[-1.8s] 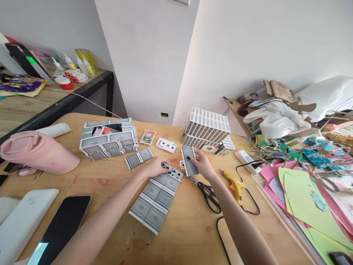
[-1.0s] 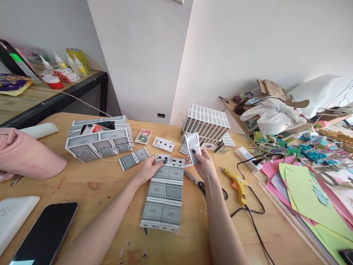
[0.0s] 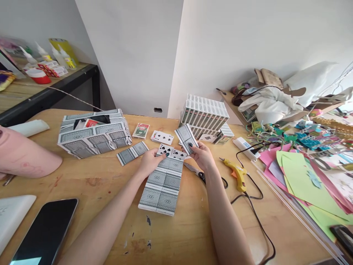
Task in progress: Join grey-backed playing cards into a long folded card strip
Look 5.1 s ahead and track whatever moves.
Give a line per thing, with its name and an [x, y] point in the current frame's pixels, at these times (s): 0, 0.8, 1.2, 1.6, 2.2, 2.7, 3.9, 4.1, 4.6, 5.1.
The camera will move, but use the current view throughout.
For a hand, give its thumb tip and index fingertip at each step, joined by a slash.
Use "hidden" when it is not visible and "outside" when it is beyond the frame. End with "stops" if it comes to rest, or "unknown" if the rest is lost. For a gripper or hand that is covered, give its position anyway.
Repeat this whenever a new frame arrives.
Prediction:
long strip of grey-backed playing cards: [163, 180] [164, 179] [164, 179] [164, 180] [163, 182] [163, 186] [164, 190] stops
joined pair of grey-backed playing cards: [186, 139] [185, 139] [182, 141] [180, 142] [179, 146] [173, 150] [172, 152] [172, 153] [172, 152] [173, 146]
right hand: [190, 145]/[191, 143] [189, 145]/[189, 144] [187, 146]/[187, 145] [185, 147]/[185, 144] [185, 149]/[184, 148] [180, 151]/[180, 150] [180, 156]/[174, 148] [181, 156]/[174, 150] [181, 155]/[177, 142] [183, 152]/[180, 145]

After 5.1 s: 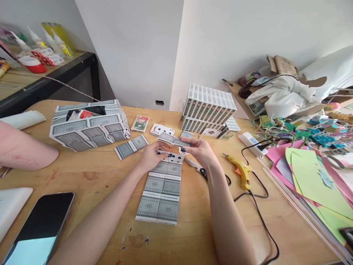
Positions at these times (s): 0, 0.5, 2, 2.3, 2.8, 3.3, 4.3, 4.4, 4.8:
long strip of grey-backed playing cards: [162, 186] [162, 186] [162, 187] [162, 187] [162, 188] [161, 191] [171, 188] [174, 190] [175, 191]
joined pair of grey-backed playing cards: [173, 141] [176, 141] [174, 146] [172, 146] [172, 148] [171, 150] [167, 143] stops
left hand: [169, 155]/[168, 148] [169, 155]/[167, 149] [169, 154]/[166, 147] [168, 154]/[166, 145] [170, 155]/[166, 146] [170, 157]/[169, 150] [163, 151]/[162, 153] [163, 151]/[161, 155] [160, 152]/[159, 156]
right hand: [183, 148]/[181, 140] [188, 137]/[186, 143] [181, 153]/[179, 148] [180, 153]/[176, 149] [180, 153]/[176, 150] [182, 154]/[178, 152] [178, 152]/[180, 154] stops

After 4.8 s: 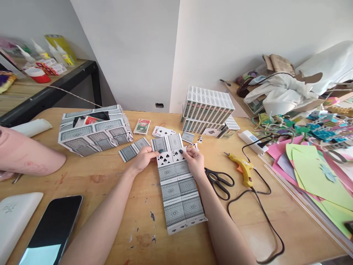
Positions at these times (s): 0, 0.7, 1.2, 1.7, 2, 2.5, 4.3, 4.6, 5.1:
long strip of grey-backed playing cards: [179, 190] [175, 199] [176, 203] [176, 201] [176, 200] [176, 199] [161, 193] stops
joined pair of grey-backed playing cards: [167, 144] [168, 147] [164, 152] [159, 151] [161, 154] [161, 153] [178, 148] [180, 147] [183, 147]
left hand: [163, 153]/[162, 156] [164, 157]/[169, 157] [166, 150]/[166, 142] [160, 147]/[160, 142] [162, 149]/[162, 145] [161, 149]/[161, 145] [171, 157]/[172, 152] [172, 156]/[172, 154] [171, 155]/[171, 159]
right hand: [181, 151]/[182, 152] [175, 153]/[175, 158] [170, 162]/[171, 160] [173, 158]/[173, 160] [171, 163]/[170, 165] [171, 161]/[170, 164] [183, 148]/[186, 145] [185, 147]/[188, 148] [188, 146]/[191, 147]

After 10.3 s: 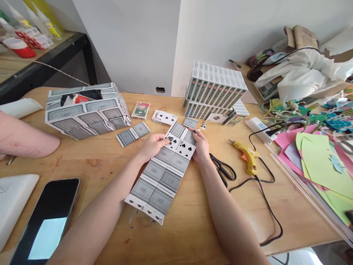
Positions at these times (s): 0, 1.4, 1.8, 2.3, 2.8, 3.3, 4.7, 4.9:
long strip of grey-backed playing cards: [161, 177] [161, 177] [167, 168] [176, 177] [175, 183] stops
joined pair of grey-backed playing cards: [183, 133] [181, 134] [175, 127] [163, 134] [161, 139] [159, 138] stops
left hand: [172, 141]/[170, 146] [172, 139]/[170, 145] [166, 132]/[165, 137] [157, 132]/[160, 124] [165, 135]/[160, 136] [161, 131]/[157, 136] [155, 129]/[156, 132] [155, 129]/[156, 133]
right hand: [193, 132]/[191, 130] [191, 133]/[189, 130] [189, 131]/[184, 130] [176, 141]/[173, 139] [170, 144]/[170, 148] stops

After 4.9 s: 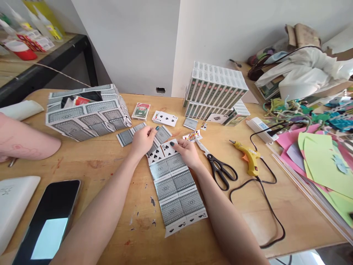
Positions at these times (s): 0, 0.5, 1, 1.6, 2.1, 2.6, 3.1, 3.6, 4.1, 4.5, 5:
long strip of grey-backed playing cards: [175, 184] [175, 184] [176, 186] [177, 185] [180, 160] [173, 147] [162, 150] [163, 150] [161, 155] [166, 156] [169, 156]
joined pair of grey-backed playing cards: [158, 138] [159, 137] [160, 138] [162, 140] [149, 129] [147, 131] [137, 132] [138, 134] [138, 137] [144, 139] [147, 140]
left hand: [155, 130]/[156, 134] [156, 129]/[156, 133] [158, 130]/[158, 134] [161, 133]/[161, 134] [152, 126]/[150, 126] [148, 132]/[148, 130] [141, 135]/[142, 134] [140, 135]/[138, 135] [137, 139]/[134, 143] [144, 139]/[142, 142] [146, 141]/[143, 143]
right hand: [172, 144]/[169, 147] [171, 144]/[169, 147] [170, 145]/[170, 150] [170, 145]/[166, 143] [194, 131]/[179, 138] [207, 131]/[188, 130] [183, 146]/[182, 143] [183, 145]/[182, 144] [156, 158]/[164, 141] [145, 166]/[155, 146] [141, 173]/[156, 146]

